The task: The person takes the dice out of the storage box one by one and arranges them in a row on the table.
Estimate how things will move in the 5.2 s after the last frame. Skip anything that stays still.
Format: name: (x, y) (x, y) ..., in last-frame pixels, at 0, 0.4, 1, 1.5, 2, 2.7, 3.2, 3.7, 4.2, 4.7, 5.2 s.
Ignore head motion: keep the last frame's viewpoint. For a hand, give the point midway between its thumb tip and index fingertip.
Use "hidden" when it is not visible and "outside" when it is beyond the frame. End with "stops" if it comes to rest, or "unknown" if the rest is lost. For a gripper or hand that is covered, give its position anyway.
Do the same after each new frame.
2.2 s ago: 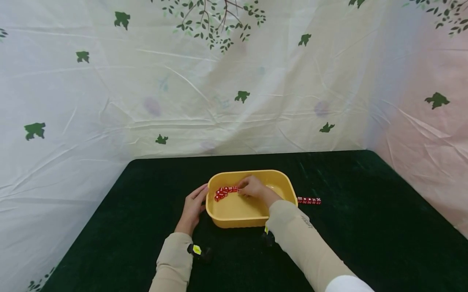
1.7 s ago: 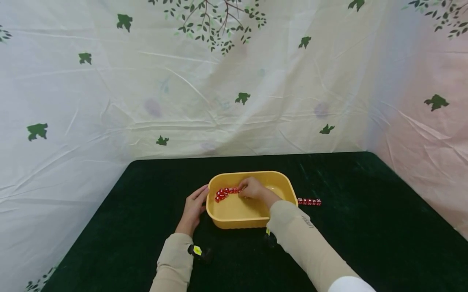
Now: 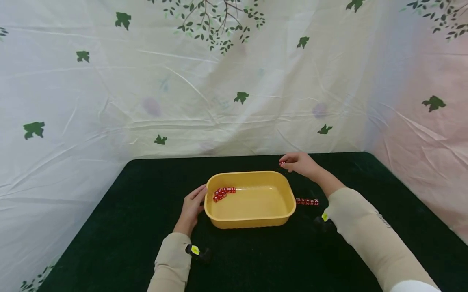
red die with white pips: (282, 163) (300, 166) (316, 182) (320, 193) (320, 199) stops
right hand: (280, 164) (299, 167) (316, 182) (320, 193) (320, 197) (319, 200) (323, 192) (319, 173) (303, 157) (280, 153) (257, 160)

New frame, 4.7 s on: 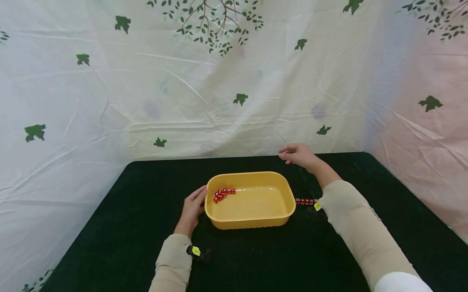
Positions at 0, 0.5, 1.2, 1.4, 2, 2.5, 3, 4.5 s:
red die with white pips: (233, 191) (233, 191) (233, 191) (233, 191) (233, 191) (233, 192) (233, 192) (243, 183)
right hand: (280, 154) (257, 161) (238, 174) (234, 177) (230, 186) (231, 189) (233, 194) (242, 185)

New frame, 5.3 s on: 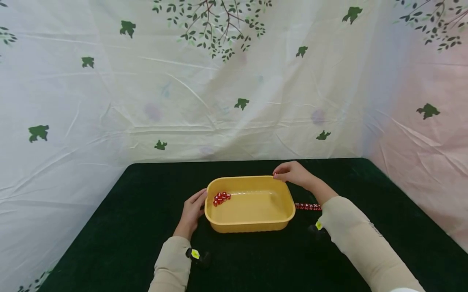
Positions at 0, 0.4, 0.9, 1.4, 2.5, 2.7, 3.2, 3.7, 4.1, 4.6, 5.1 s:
red die with white pips: (274, 174) (290, 173) (309, 177) (324, 190) (324, 202) stops
right hand: (274, 176) (289, 174) (309, 177) (325, 188) (323, 201) (323, 201) (323, 200) (324, 187) (314, 176) (297, 169) (276, 168)

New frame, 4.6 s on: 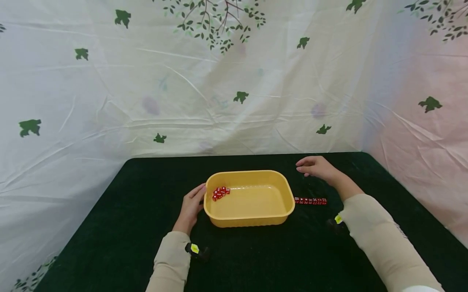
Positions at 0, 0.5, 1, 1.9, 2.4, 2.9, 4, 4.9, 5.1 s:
red die with white pips: (228, 191) (228, 191) (228, 191) (228, 191) (228, 191) (228, 192) (229, 193) (233, 181) (236, 177)
right hand: (297, 167) (275, 165) (253, 169) (230, 180) (227, 187) (227, 189) (229, 196) (232, 182) (235, 178)

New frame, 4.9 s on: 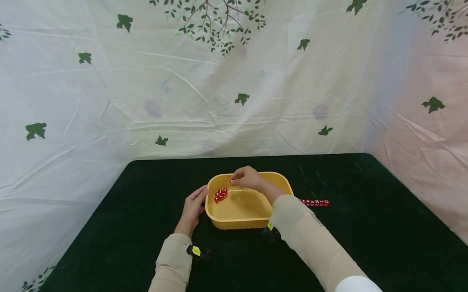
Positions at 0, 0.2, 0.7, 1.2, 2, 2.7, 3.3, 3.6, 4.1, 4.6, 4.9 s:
red die with white pips: (233, 182) (236, 177) (253, 170) (274, 166) (311, 171) (330, 191) (331, 199) (332, 202) stops
right hand: (232, 182) (236, 179) (253, 170) (272, 166) (310, 171) (331, 188) (332, 197) (332, 199) (330, 200) (334, 191) (328, 180)

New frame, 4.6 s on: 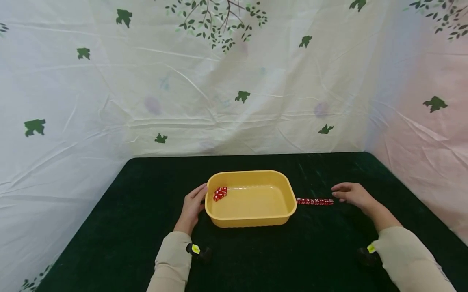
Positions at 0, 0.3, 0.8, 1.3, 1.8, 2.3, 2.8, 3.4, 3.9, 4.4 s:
right hand: (333, 190) (328, 179) (312, 162) (291, 156) (266, 158) (244, 167) (230, 178) (222, 186) (223, 190) (224, 192)

